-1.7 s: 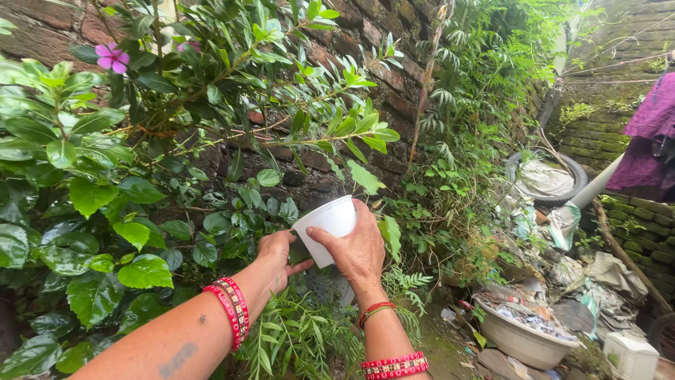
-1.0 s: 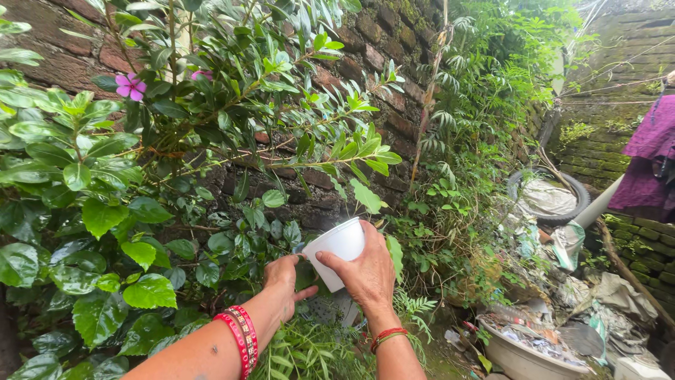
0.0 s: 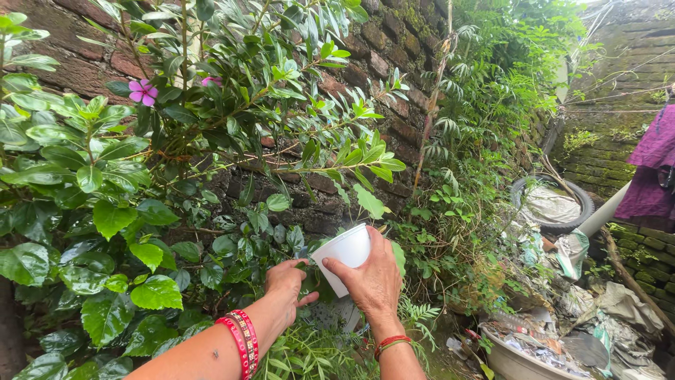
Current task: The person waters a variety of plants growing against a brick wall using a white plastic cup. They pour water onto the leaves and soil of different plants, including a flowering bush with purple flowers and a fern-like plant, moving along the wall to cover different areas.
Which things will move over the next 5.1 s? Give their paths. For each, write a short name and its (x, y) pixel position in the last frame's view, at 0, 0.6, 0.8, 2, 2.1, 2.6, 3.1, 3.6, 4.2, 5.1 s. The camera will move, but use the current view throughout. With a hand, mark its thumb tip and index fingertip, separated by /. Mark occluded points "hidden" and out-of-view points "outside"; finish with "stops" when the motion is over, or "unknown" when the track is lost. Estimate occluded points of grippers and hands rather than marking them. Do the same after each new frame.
white plastic cup: (343, 258) (343, 257) (346, 259) (350, 259) (350, 260) (340, 304) (347, 341) (316, 265) (309, 266) (294, 268)
left hand: (301, 275)/(308, 262) (299, 271)/(305, 262) (304, 272)/(303, 264) (311, 283)/(299, 264) (309, 284)/(299, 264) (302, 276)/(298, 261) (300, 275)/(297, 258) (288, 265)/(298, 262) (272, 243)/(301, 246) (264, 239)/(294, 242)
right hand: (325, 263)/(369, 228) (326, 262)/(371, 228) (328, 266)/(371, 229) (332, 266)/(375, 229) (333, 265)/(376, 230) (321, 294)/(367, 272) (332, 330)/(376, 290) (304, 257)/(337, 240) (298, 275)/(330, 251) (280, 276)/(321, 256)

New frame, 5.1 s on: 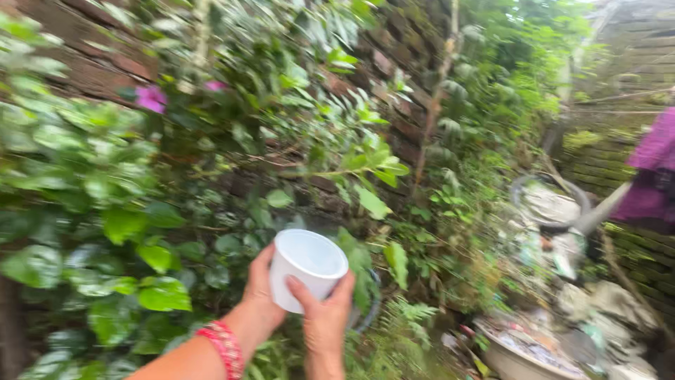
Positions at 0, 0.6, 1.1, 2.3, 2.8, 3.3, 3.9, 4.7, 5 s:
white plastic cup: (306, 270) (305, 272) (303, 266) (346, 273) (356, 252) (357, 238) (352, 229) (364, 243) (364, 245)
left hand: (277, 241)/(306, 244) (274, 245)/(301, 250) (272, 237)/(300, 243) (284, 249)/(302, 255) (306, 260)/(292, 254) (301, 249)/(301, 253) (316, 247)/(317, 245) (315, 259)/(320, 253) (313, 263)/(316, 254)
right hand: (293, 279)/(332, 259) (294, 280)/(329, 261) (298, 280)/(348, 263) (327, 270)/(364, 245) (336, 255)/(375, 225) (337, 243)/(374, 206) (337, 237)/(373, 199) (348, 251)/(379, 215) (347, 253)/(378, 220)

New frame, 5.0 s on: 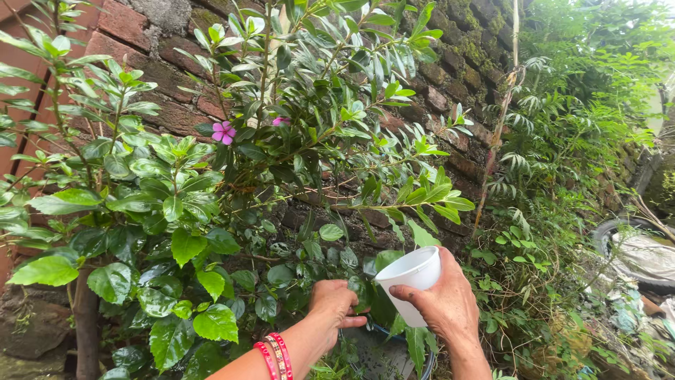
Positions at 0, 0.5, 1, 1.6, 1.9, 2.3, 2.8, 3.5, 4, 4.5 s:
white plastic cup: (411, 284) (410, 284) (414, 287) (422, 289) (419, 291) (425, 291) (420, 291) (423, 289) (414, 288) (412, 288)
left hand: (355, 300)/(358, 290) (354, 296)/(350, 281) (350, 284)/(347, 285) (337, 280)/(342, 283) (345, 290)/(344, 292) (338, 290)/(344, 293) (331, 285)/(341, 287) (327, 280)/(334, 284) (324, 285)/(335, 289) (356, 286)/(333, 277)
right hand: (393, 291)/(427, 257) (393, 292)/(426, 252) (396, 293)/(428, 256) (401, 293)/(440, 258) (400, 294)/(436, 260) (403, 294)/(440, 261) (400, 294)/(436, 260) (402, 293)/(446, 255) (393, 293)/(428, 260) (392, 294)/(426, 259)

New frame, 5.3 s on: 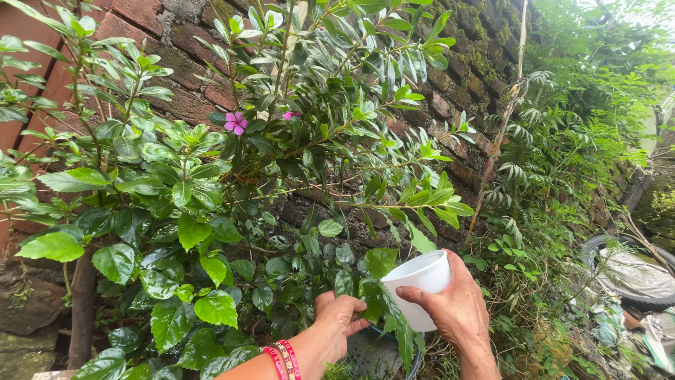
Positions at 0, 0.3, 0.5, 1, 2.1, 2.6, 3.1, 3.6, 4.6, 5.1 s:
white plastic cup: (419, 288) (423, 292) (419, 290) (430, 292) (432, 302) (432, 302) (425, 301) (421, 300) (418, 297) (407, 299)
left hand: (362, 304)/(343, 295) (362, 299)/(348, 298) (366, 301)/(351, 299) (369, 303)/(353, 301) (376, 313)/(365, 311) (367, 318)/(367, 314) (363, 314)/(357, 310) (352, 314)/(357, 318) (353, 302)/(363, 307) (348, 293)/(365, 306)
right hand: (397, 291)/(436, 257) (402, 292)/(441, 259) (399, 292)/(438, 257) (410, 292)/(450, 258) (413, 305)/(449, 269) (413, 303)/(449, 270) (406, 303)/(447, 263) (403, 302)/(438, 265) (399, 297)/(438, 259) (389, 302)/(423, 264)

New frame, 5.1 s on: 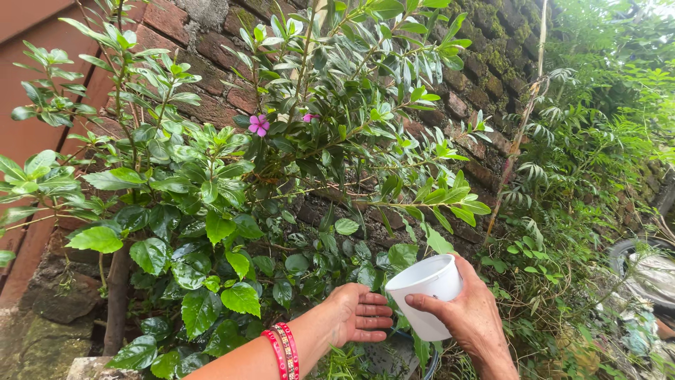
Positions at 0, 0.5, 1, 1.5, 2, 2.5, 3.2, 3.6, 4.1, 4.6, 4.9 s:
white plastic cup: (425, 294) (421, 293) (418, 291) (415, 291) (415, 295) (405, 295) (408, 293) (421, 293) (439, 299) (453, 302) (452, 306)
left hand: (366, 290)/(384, 302) (359, 292)/(370, 298) (347, 292)/(357, 287) (318, 332)/(345, 333) (327, 339)/(342, 337) (340, 326)/(338, 324) (344, 315)/(338, 313) (372, 318)/(366, 322) (379, 322)/(378, 327) (381, 327)/(384, 330) (391, 332)/(386, 341)
right hand: (407, 297)/(441, 261) (403, 295)/(437, 260) (398, 293)/(434, 257) (396, 292)/(431, 256) (398, 293)/(426, 264) (387, 295)/(415, 266) (391, 300)/(421, 261) (405, 303)/(435, 262) (423, 307)/(454, 270) (436, 311)/(473, 267) (436, 316)/(469, 275)

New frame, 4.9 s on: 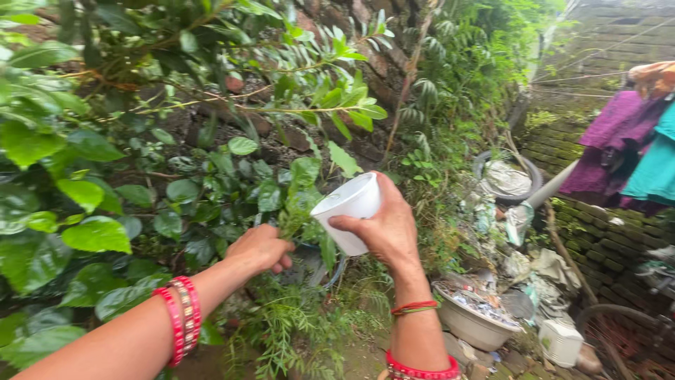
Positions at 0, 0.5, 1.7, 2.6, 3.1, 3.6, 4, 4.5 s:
left hand: (292, 247)/(288, 257) (297, 245)/(295, 252) (305, 245)/(306, 246) (304, 240)/(302, 240) (306, 229)/(300, 209) (305, 228)/(302, 201) (310, 225)/(301, 197) (313, 221)/(308, 189)
right hand: (333, 224)/(366, 180) (333, 225)/(370, 174) (329, 222)/(368, 169) (336, 224)/(371, 175) (336, 225)/(368, 176) (330, 227)/(365, 176) (332, 224)/(367, 174) (341, 221)/(378, 172)

